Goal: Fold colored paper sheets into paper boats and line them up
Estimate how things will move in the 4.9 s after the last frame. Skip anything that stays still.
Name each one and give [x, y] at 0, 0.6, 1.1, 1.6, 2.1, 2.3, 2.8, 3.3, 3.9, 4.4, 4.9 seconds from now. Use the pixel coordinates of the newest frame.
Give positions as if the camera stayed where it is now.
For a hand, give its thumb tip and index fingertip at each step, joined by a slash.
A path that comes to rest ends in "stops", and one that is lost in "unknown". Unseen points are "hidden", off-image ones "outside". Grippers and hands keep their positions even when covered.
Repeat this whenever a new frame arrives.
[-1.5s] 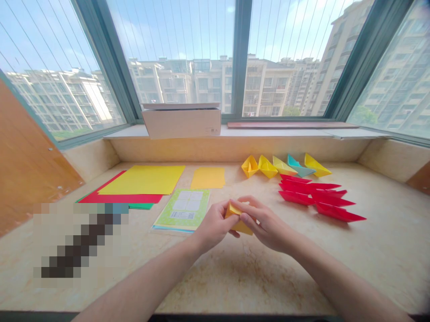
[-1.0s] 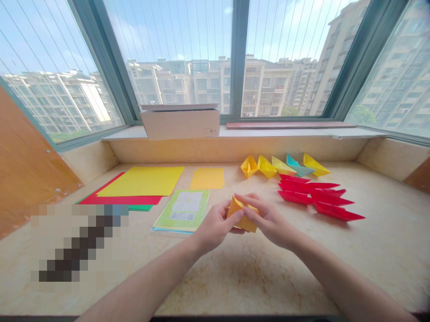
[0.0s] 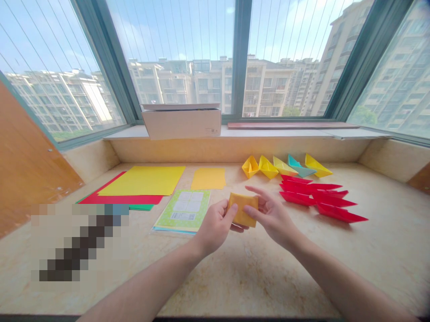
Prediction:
yellow-orange folded origami paper: [243, 209] [240, 213] [241, 219] [248, 220] [253, 221] [244, 219] [251, 214] [250, 223] [243, 220] [246, 224] [245, 227]
left hand: [242, 204]/[244, 207] [242, 205]/[237, 204] [243, 208]/[236, 216] [243, 212]/[240, 196] [243, 208]/[246, 205] [238, 202]/[239, 208] [240, 204]/[242, 201] [239, 205]/[236, 206] [240, 203]/[234, 195] [242, 206]/[235, 214] [247, 212]/[239, 215]
right hand: [246, 208]/[245, 188] [244, 208]/[241, 204] [245, 208]/[244, 216] [248, 203]/[242, 204] [252, 195]/[243, 206] [262, 189]/[239, 205] [251, 203]/[243, 199] [254, 209]/[246, 208] [253, 209]/[238, 209] [247, 206]/[244, 210] [244, 209]/[241, 208]

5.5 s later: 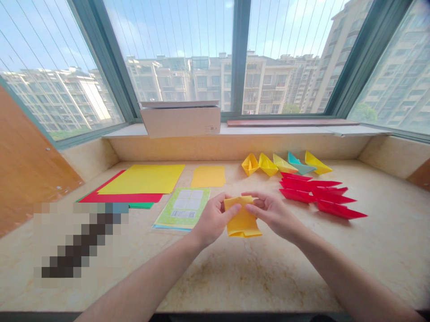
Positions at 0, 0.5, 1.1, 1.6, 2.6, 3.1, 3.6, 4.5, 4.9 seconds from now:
yellow-orange folded origami paper: [242, 217] [243, 221] [245, 225] [248, 234] [240, 213] [234, 210] [236, 202] [240, 200] [241, 201]
left hand: [244, 206]/[238, 207] [239, 201]/[238, 213] [242, 206]/[242, 213] [247, 214]/[241, 221] [243, 204]/[245, 215] [232, 195]/[242, 206] [232, 195]/[244, 196] [236, 199]/[246, 215] [245, 207]/[248, 214]
right hand: [246, 205]/[239, 199] [247, 203]/[249, 215] [247, 205]/[249, 218] [245, 205]/[246, 221] [241, 209]/[239, 206] [245, 212]/[232, 200] [243, 216]/[231, 196] [250, 198]/[252, 215] [252, 195]/[255, 214]

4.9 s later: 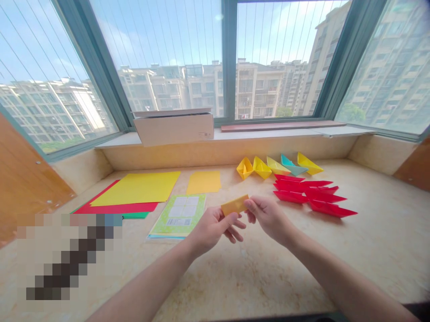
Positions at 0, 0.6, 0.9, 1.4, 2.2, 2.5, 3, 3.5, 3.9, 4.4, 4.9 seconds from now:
yellow-orange folded origami paper: [235, 206] [235, 212] [235, 218] [238, 216] [238, 208] [239, 207] [241, 205] [243, 211] [241, 209] [230, 214] [233, 214]
left hand: [239, 211]/[243, 218] [243, 218]/[243, 230] [246, 226]/[243, 238] [235, 211]/[236, 232] [236, 212]/[235, 238] [236, 212]/[236, 209] [242, 219]/[239, 205] [248, 227]/[244, 218] [247, 224]/[240, 211] [247, 225]/[242, 221] [244, 221]/[243, 226]
right hand: [245, 200]/[249, 218] [240, 210]/[242, 218] [239, 216]/[238, 224] [244, 207]/[247, 225] [247, 202]/[249, 223] [244, 203]/[255, 228] [239, 212]/[244, 222] [238, 216]/[249, 226] [241, 213]/[251, 224] [240, 216]/[239, 218] [240, 209]/[240, 216]

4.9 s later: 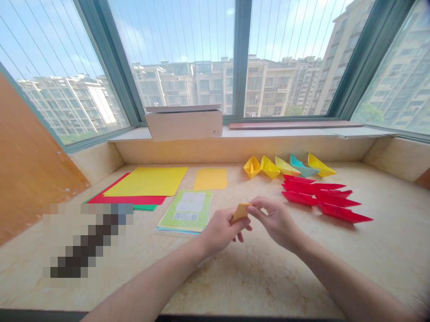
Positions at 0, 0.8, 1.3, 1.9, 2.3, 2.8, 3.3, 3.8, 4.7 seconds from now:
yellow-orange folded origami paper: [241, 212] [244, 204] [246, 201] [242, 206] [242, 209] [245, 211] [241, 206] [244, 209] [242, 206]
left hand: [251, 219]/[250, 224] [249, 213]/[249, 220] [249, 213]/[248, 213] [253, 219]/[249, 216] [251, 218]/[247, 220] [254, 223]/[249, 228] [248, 215]/[242, 197] [242, 208]/[249, 201] [239, 209]/[242, 199]
right hand: [248, 207]/[247, 214] [253, 200]/[253, 212] [251, 202]/[256, 216] [244, 210]/[250, 220] [246, 211]/[253, 222] [246, 212]/[252, 222] [249, 208]/[254, 221] [249, 209]/[250, 219] [253, 203]/[252, 210]

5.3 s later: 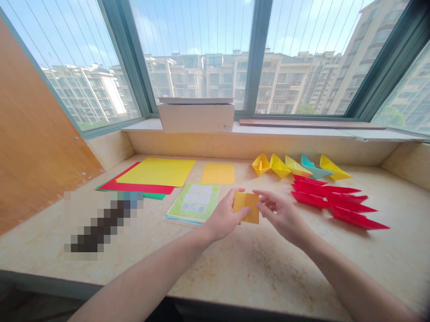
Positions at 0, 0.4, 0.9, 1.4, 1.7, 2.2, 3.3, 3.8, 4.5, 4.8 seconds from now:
yellow-orange folded origami paper: [247, 207] [246, 204] [246, 201] [247, 197] [241, 197] [239, 204] [249, 192] [257, 195] [243, 197] [239, 193]
left hand: [250, 209]/[246, 192] [247, 200]/[241, 189] [244, 195]/[241, 185] [239, 190]/[242, 188] [233, 185]/[233, 184] [232, 185]/[225, 174] [248, 210]/[245, 198] [250, 206]/[252, 204] [239, 200]/[241, 185] [237, 200]/[239, 183]
right hand: [257, 204]/[252, 194] [256, 205]/[252, 193] [255, 207]/[252, 189] [257, 203]/[254, 189] [255, 209]/[253, 207] [249, 217]/[242, 209] [257, 203]/[251, 193] [258, 200]/[257, 192] [250, 215]/[247, 196] [254, 207]/[248, 203]

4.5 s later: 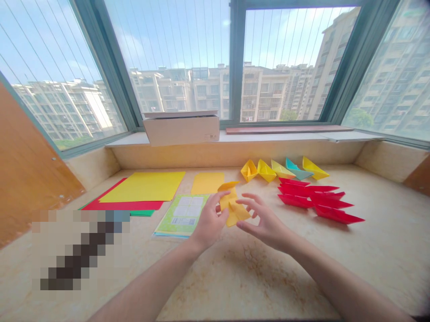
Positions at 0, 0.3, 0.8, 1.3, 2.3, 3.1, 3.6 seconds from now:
yellow-orange folded origami paper: [232, 206] [229, 202] [233, 203] [247, 206] [245, 226] [246, 224] [245, 220]
left hand: [229, 210]/[230, 194] [227, 210]/[228, 192] [230, 206]/[228, 192] [217, 198]/[233, 209] [237, 229]/[242, 233] [234, 229]/[247, 225] unknown
right hand: [240, 223]/[236, 204] [243, 215]/[238, 212] [251, 200]/[247, 203] [258, 196]/[254, 200] [249, 210]/[251, 216] [251, 210]/[250, 208] [252, 211]/[253, 215]

